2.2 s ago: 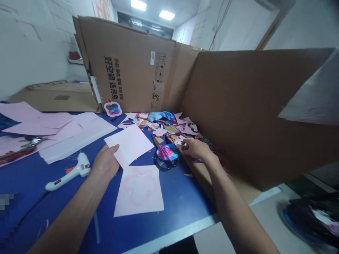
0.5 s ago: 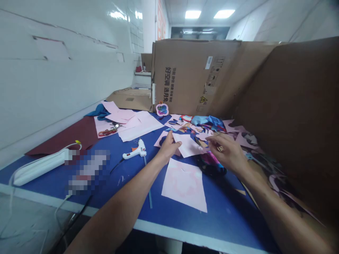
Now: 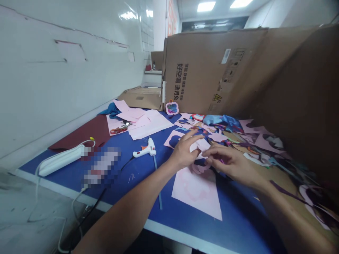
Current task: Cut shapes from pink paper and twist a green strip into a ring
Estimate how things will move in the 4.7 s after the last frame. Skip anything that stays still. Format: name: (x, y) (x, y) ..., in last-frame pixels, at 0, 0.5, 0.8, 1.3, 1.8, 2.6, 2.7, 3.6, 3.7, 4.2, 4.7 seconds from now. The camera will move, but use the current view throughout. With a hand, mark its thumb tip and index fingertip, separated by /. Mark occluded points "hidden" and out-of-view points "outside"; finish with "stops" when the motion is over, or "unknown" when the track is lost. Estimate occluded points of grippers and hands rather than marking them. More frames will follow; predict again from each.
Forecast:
pink paper ring cutout with ears: (201, 158) (205, 156) (208, 159) (208, 163) (186, 142) (187, 143) (186, 140) (189, 140) (189, 140) (187, 140) (201, 147)
left hand: (198, 150)/(206, 140) (197, 145)/(198, 145) (202, 146)/(201, 146) (208, 150)/(203, 153) (185, 134)/(183, 135) (182, 132)/(181, 133) (181, 132)/(181, 132) (189, 136)/(186, 136) (188, 136)/(186, 137) (186, 134)/(184, 133) (196, 139)/(196, 137)
right hand: (207, 159)/(202, 158) (216, 147)/(210, 142) (214, 147)/(214, 149) (215, 145)/(215, 152) (205, 176)/(199, 170) (204, 172)/(198, 165) (205, 171)/(199, 166) (202, 171)/(195, 166) (203, 172)/(194, 166) (208, 158)/(205, 155) (214, 145)/(212, 145)

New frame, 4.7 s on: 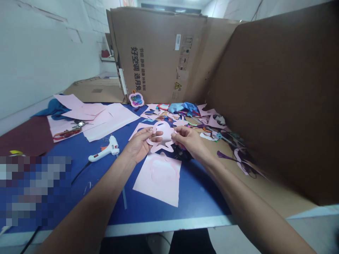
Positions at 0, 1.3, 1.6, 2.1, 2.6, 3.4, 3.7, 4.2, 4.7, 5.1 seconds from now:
small plain pink paper sheet: (164, 131) (164, 131) (162, 135) (143, 117) (149, 117) (160, 132) stops
pink paper ring cutout with ears: (160, 138) (204, 123) (203, 123) (203, 124) (202, 123) (171, 130) (169, 134) (166, 143) (162, 144) (162, 147)
left hand: (155, 131)/(155, 129) (158, 147)/(160, 146) (156, 146)/(158, 151) (133, 124)/(134, 125) (150, 133)/(154, 133) (158, 127)/(162, 131) (160, 136)/(159, 134) (160, 134)/(158, 138) (157, 133)/(155, 137) (161, 136)/(159, 140)
right hand: (170, 134)/(171, 133) (203, 123)/(206, 119) (202, 123)/(205, 120) (202, 123)/(206, 118) (203, 122)/(207, 117) (183, 129)/(182, 120) (177, 134)/(177, 127) (173, 137)/(175, 139) (168, 141)/(172, 143) (169, 140)/(172, 142)

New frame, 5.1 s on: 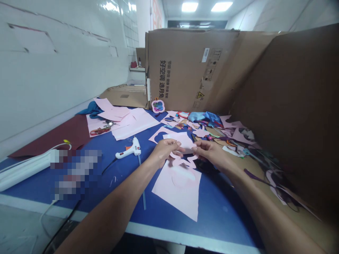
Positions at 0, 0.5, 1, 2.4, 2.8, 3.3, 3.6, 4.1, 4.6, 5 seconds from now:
pink paper ring cutout with ears: (183, 154) (182, 149) (182, 146) (179, 149) (184, 142) (185, 157) (186, 161) (184, 154) (177, 146) (167, 142)
shiny pink and blue fabric piece: (214, 154) (214, 154) (214, 154) (214, 154) (214, 154) (214, 154) (214, 154) (214, 154) (214, 154) (209, 149)
left hand: (184, 143)/(180, 146) (179, 138)/(175, 142) (178, 137)/(175, 138) (178, 137)/(178, 137) (178, 136)/(180, 136) (180, 137)/(182, 138) (183, 144)/(182, 145) (182, 142)/(182, 144) (178, 136)/(178, 136) (166, 134)/(169, 134)
right hand: (191, 148)/(193, 150) (190, 150)/(190, 149) (189, 150)/(193, 153) (192, 148)/(192, 150) (195, 144)/(197, 146) (194, 149)/(196, 150) (193, 151)/(195, 153) (191, 151)/(190, 152) (201, 141)/(201, 144) (203, 156)/(204, 146)

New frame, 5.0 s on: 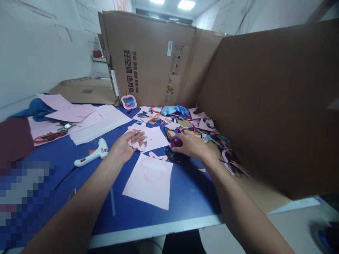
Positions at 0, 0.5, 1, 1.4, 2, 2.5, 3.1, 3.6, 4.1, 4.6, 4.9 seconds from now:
pink paper ring cutout with ears: (138, 140) (138, 142) (138, 140) (137, 141) (137, 141) (137, 141) (141, 141) (154, 145) (153, 153) (155, 153) (143, 140)
shiny pink and blue fabric piece: (177, 142) (179, 139) (189, 127) stops
black headbands: (177, 155) (177, 155) (176, 152) (175, 148) (191, 141) (193, 138) (201, 134) (204, 140) stops
left hand: (136, 132)/(138, 132) (138, 135)/(139, 133) (138, 133)/(139, 133) (138, 134)/(139, 132) (138, 133)/(139, 133) (139, 134)/(139, 132) (146, 134)/(146, 134) (155, 141)/(157, 142) (152, 140)/(152, 140) (153, 138)/(156, 139) (142, 133)/(144, 133)
right hand: (174, 149)/(175, 139) (183, 138)/(179, 135) (175, 145)/(176, 138) (177, 149)/(175, 139) (193, 141)/(192, 133) (197, 138)/(194, 130) (197, 133)/(196, 127) (165, 143)/(162, 134) (161, 141)/(164, 141) (160, 141)/(162, 141) (167, 153)/(168, 152)

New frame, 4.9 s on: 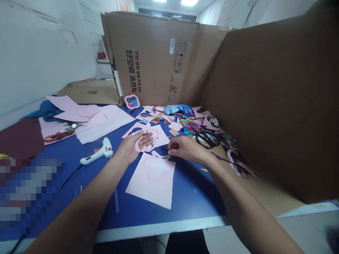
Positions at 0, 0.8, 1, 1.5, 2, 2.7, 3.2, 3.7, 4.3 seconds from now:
larger pink paper sheet: (152, 179) (152, 179) (167, 179) (161, 182) (162, 181) (169, 152) (169, 148) (171, 142) (165, 144)
pink paper ring cutout with ears: (146, 139) (143, 140) (140, 135) (141, 134) (141, 135) (140, 134) (139, 136) (143, 143) hidden
pink paper ring cutout with ears: (157, 168) (155, 168) (160, 165) (157, 168) (158, 167) (168, 141) (170, 138) (172, 134) (167, 133)
left hand: (145, 132)/(147, 132) (141, 132)/(142, 132) (135, 127)/(138, 127) (135, 126)/(139, 125) (135, 126)/(139, 127) (134, 128)/(138, 127) (134, 130)/(137, 127) (141, 133)/(141, 131) (158, 143)/(157, 146)
right hand: (170, 152)/(171, 151) (172, 163)/(164, 157) (176, 156)/(166, 149) (165, 160)/(163, 156) (165, 159)/(162, 150) (174, 137)/(178, 136) (176, 135)/(179, 134) (178, 130)/(181, 130) (177, 127)/(179, 128)

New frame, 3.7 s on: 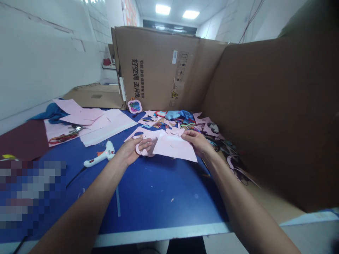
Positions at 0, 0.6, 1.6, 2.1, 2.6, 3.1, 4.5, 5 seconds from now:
small plain pink paper sheet: (152, 136) (152, 136) (152, 136) (152, 136) (154, 141) (151, 142) (154, 141) (156, 142)
larger pink paper sheet: (175, 147) (169, 149) (144, 124) (142, 123) (139, 124) (132, 124) (134, 126) (138, 128)
pink paper ring cutout with ears: (145, 147) hidden (147, 151) (147, 151) (147, 151) (147, 151) (149, 155) (164, 151)
pink paper ring cutout with ears: (174, 139) (170, 138) (174, 162) (174, 168) (173, 172) stops
left hand: (144, 138)/(144, 135) (160, 147)/(160, 151) (140, 135)/(138, 135) (136, 132)/(135, 133) (132, 131)/(133, 131) (128, 131)/(128, 131) (130, 133)/(130, 133) (132, 133)/(132, 133)
right hand: (180, 136)/(183, 136) (179, 132)/(181, 134) (173, 152)/(176, 152) (171, 158)/(175, 158) (163, 143)/(164, 143) (156, 144)/(157, 144) (158, 146)/(156, 143) (173, 143)/(171, 138)

